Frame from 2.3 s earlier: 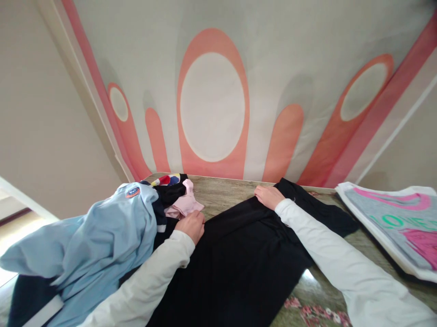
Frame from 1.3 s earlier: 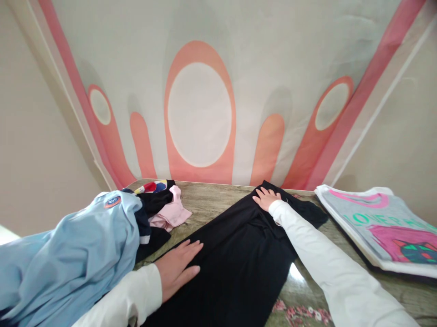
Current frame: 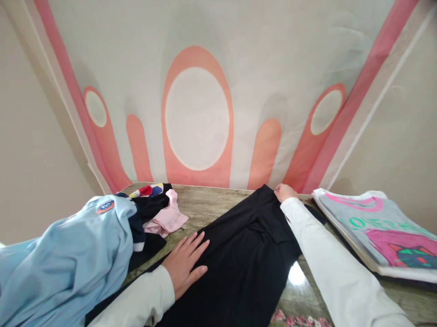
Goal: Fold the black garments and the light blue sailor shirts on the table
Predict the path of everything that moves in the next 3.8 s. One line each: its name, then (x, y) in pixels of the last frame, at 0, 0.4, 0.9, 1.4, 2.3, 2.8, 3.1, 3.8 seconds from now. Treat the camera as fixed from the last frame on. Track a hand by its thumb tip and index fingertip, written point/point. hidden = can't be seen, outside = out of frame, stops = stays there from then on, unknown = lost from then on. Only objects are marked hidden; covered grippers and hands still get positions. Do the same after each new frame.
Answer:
black trousers: (236, 263) (239, 258) (236, 262) (219, 284) (228, 291) (262, 324) (281, 325) (282, 317)
right hand: (277, 191)/(277, 190) (264, 184)/(265, 187) (262, 190)/(264, 187) (265, 217)/(264, 206) (276, 284)/(272, 251) (319, 285)/(296, 256) (340, 294)/(316, 269) outside/(289, 301)

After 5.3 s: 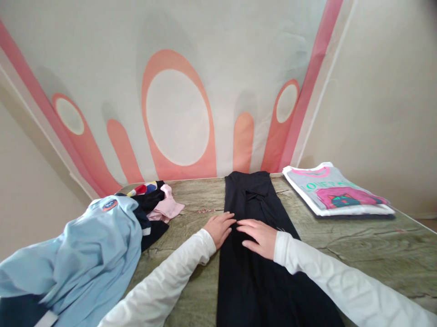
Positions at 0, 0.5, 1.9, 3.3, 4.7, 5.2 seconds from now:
black trousers: (259, 262) (260, 268) (252, 230) (255, 235) (253, 231) (252, 232)
left hand: (231, 232)/(237, 224) (225, 244)/(229, 235) (228, 192)/(228, 186) (216, 173)/(217, 172) (216, 180)/(214, 177) (230, 186)/(227, 181)
right hand: (245, 250)/(237, 239) (245, 260)/(238, 250) (259, 183)/(255, 182) (258, 172)/(259, 173) (239, 184)/(237, 178) (241, 182)/(240, 176)

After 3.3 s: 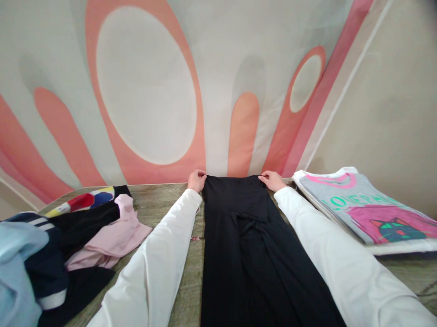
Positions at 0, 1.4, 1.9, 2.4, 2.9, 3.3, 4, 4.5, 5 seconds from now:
left hand: (205, 176)/(205, 174) (203, 187)/(201, 182) (222, 196)/(218, 188) (207, 191)/(210, 189) (216, 196)/(213, 188) (220, 197)/(218, 189) (236, 206)/(236, 199) (237, 207)/(237, 199) (244, 214)/(248, 204)
right hand: (260, 177)/(261, 178) (235, 193)/(232, 184) (239, 191)/(237, 181) (249, 182)/(253, 184) (253, 184)/(256, 185) (253, 186)/(256, 187) (245, 201)/(248, 202) (259, 212)/(253, 215) (257, 201)/(251, 191)

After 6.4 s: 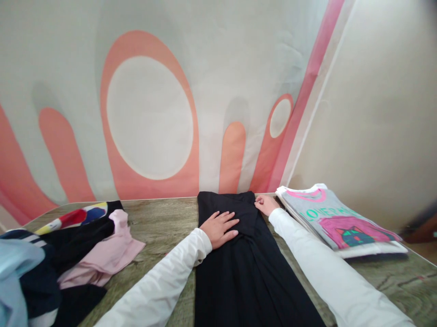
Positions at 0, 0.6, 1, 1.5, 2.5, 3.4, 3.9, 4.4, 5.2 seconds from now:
black trousers: (244, 271) (246, 278) (252, 293) (260, 323) (254, 308) outside outside outside (246, 267)
left hand: (236, 234)/(240, 222) (237, 232)/(240, 219) (214, 226)/(211, 214) unknown
right hand: (258, 203)/(259, 202) (260, 204)/(259, 203) (260, 221)/(255, 212) (282, 269)/(273, 246) (260, 251)/(255, 233) (270, 316)/(257, 279) outside outside (261, 270)/(256, 243)

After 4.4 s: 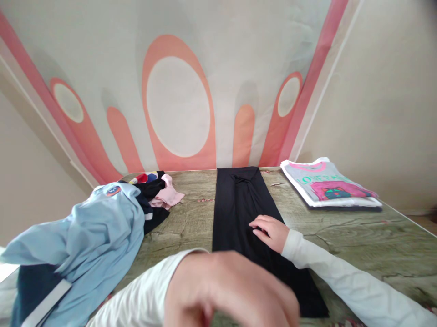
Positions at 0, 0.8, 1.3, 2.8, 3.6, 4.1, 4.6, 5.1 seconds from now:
black trousers: (246, 227) (247, 207) stops
left hand: (262, 306)/(275, 318) (232, 207)/(231, 195) (223, 244)/(230, 230) (215, 253)/(219, 252) (217, 250)/(222, 245) (218, 248)/(220, 244) (217, 248)/(223, 249) (216, 247)/(224, 242)
right hand: (257, 230)/(250, 227) (257, 208)/(256, 196) (268, 233)/(262, 215) (244, 256)/(239, 242) (276, 251)/(268, 252) (271, 254)/(267, 253) (272, 245)/(267, 248) (268, 249)/(264, 249)

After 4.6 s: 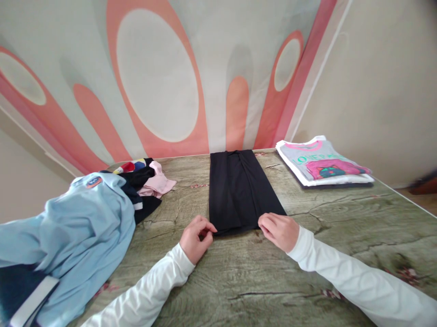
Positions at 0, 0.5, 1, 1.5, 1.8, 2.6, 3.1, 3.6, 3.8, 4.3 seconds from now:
black trousers: (239, 191) (239, 191) (240, 191) (242, 195) (242, 199) (239, 195) (239, 200) (239, 200) (240, 207) (241, 217)
left hand: (210, 233)/(216, 233) (209, 232)/(217, 227) (207, 238)/(221, 230) (207, 251)/(224, 242) (207, 254)/(225, 238) (232, 242)/(233, 225) (237, 254)/(236, 245) (224, 235)/(227, 219) (222, 253)/(229, 242) (201, 276)/(217, 265)
right hand: (265, 226)/(260, 229) (261, 230)/(257, 230) (261, 232)/(259, 238) (264, 242)/(263, 251) (269, 252)/(262, 253) (256, 213)/(250, 200) (256, 227)/(247, 208) (259, 229)/(255, 205) (262, 241)/(256, 214) (290, 257)/(275, 244)

